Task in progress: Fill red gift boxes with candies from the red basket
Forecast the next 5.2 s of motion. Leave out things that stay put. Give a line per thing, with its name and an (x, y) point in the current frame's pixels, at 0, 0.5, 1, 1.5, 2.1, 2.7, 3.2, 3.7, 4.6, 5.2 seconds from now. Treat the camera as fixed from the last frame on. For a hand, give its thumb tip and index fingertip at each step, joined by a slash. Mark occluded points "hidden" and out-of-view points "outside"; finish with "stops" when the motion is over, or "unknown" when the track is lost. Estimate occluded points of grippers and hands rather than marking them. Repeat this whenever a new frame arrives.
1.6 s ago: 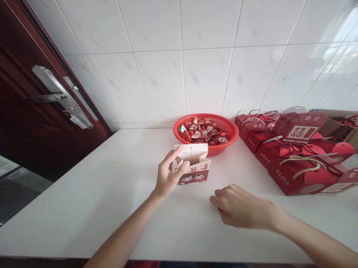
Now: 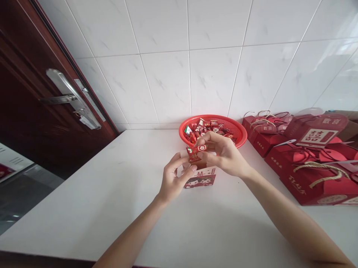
red and white gift box with cartoon couple: (200, 173) (199, 173) (199, 173) (199, 173) (196, 169) (195, 174) (201, 186) (206, 193) (211, 189) (211, 184)
red candy packet with gold print: (199, 155) (202, 158) (194, 161) hidden hidden hidden hidden hidden hidden hidden
left hand: (195, 166)/(197, 161) (194, 164)/(197, 160) (196, 165)/(197, 156) (194, 166)/(194, 157) (190, 162)/(189, 152) (190, 162)/(189, 151) (194, 167)/(192, 154) (199, 169)/(194, 168) (201, 168)/(203, 171) (198, 167)/(201, 171)
right hand: (198, 154)/(202, 149) (209, 154)/(202, 153) (207, 159)/(203, 161) (206, 161)/(201, 168) (205, 158)/(197, 138) (205, 167)/(202, 160) (211, 169)/(206, 169) (216, 169)/(210, 168) (223, 166)/(223, 177) (224, 167)/(224, 175)

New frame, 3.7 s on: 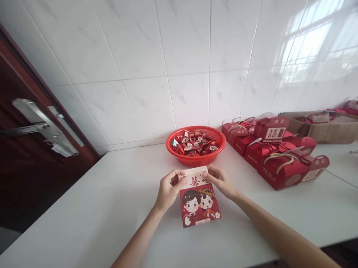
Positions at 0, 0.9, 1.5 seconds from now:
red and white gift box with cartoon couple: (199, 198) (202, 194) (201, 189)
left hand: (189, 177)/(184, 177) (190, 176)/(193, 178) (188, 175)/(192, 179)
right hand: (203, 173)/(199, 175) (209, 169)/(211, 180) (210, 170)/(211, 178)

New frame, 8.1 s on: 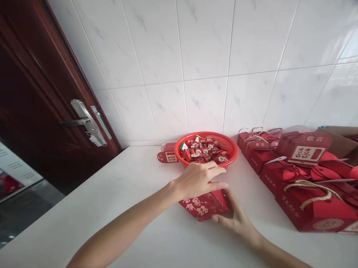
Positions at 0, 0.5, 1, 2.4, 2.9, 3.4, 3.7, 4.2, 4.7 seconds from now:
red floral gift box with gold characters: (205, 205) (207, 190) (203, 198) (210, 195) (210, 195) (210, 195) (211, 196) (208, 194) (207, 194)
left hand: (227, 185)/(225, 173) (196, 176)/(198, 173) (202, 169)/(204, 172) unknown
right hand: (213, 214)/(215, 188) (214, 204)/(218, 193) (220, 207)/(212, 203) unknown

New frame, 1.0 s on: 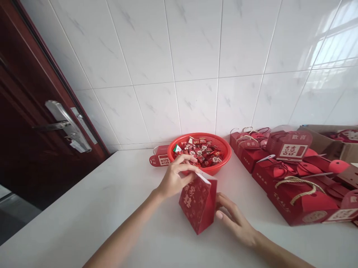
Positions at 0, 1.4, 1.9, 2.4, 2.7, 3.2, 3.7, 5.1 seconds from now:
red floral gift box with gold characters: (199, 201) (206, 197) (206, 197) (206, 197) (206, 199) (203, 197) stops

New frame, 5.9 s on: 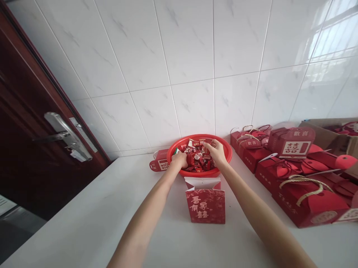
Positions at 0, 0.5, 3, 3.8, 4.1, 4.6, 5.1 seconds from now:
left hand: (190, 165)/(187, 160) (189, 155)/(189, 154) (184, 164)/(187, 160) (191, 142)/(190, 145) (190, 144)/(191, 148) (195, 151)/(195, 142) (192, 145)/(189, 143)
right hand: (203, 143)/(209, 145) (202, 142)/(208, 145) (200, 147)/(201, 148) (203, 144)/(203, 145) stops

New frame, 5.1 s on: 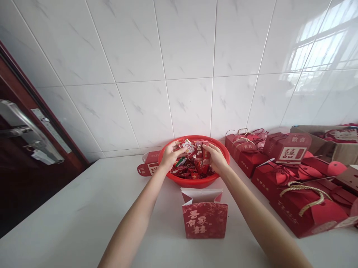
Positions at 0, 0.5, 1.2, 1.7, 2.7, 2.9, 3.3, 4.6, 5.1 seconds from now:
white candy packet with red dots: (188, 147) (190, 148) (187, 153) (188, 154) (193, 151) (193, 151) (194, 152) (199, 148) (198, 150)
red and gold wrapped candy: hidden hidden hidden hidden hidden hidden hidden (182, 152) (179, 165)
left hand: (189, 148)/(185, 146) (190, 151)/(189, 147) (195, 153)/(194, 151) (195, 154)/(195, 152) (182, 160)/(179, 158) (183, 162)/(180, 158) (185, 165)/(184, 160) (186, 146)/(184, 146) (183, 151)/(184, 144)
right hand: (200, 145)/(201, 146) (200, 144)/(201, 146) (199, 145)/(199, 147) (199, 146)/(199, 147) (201, 146)/(203, 147) (202, 146)/(203, 147) (202, 146)/(204, 148) (208, 144)/(210, 145) (207, 144)/(209, 145)

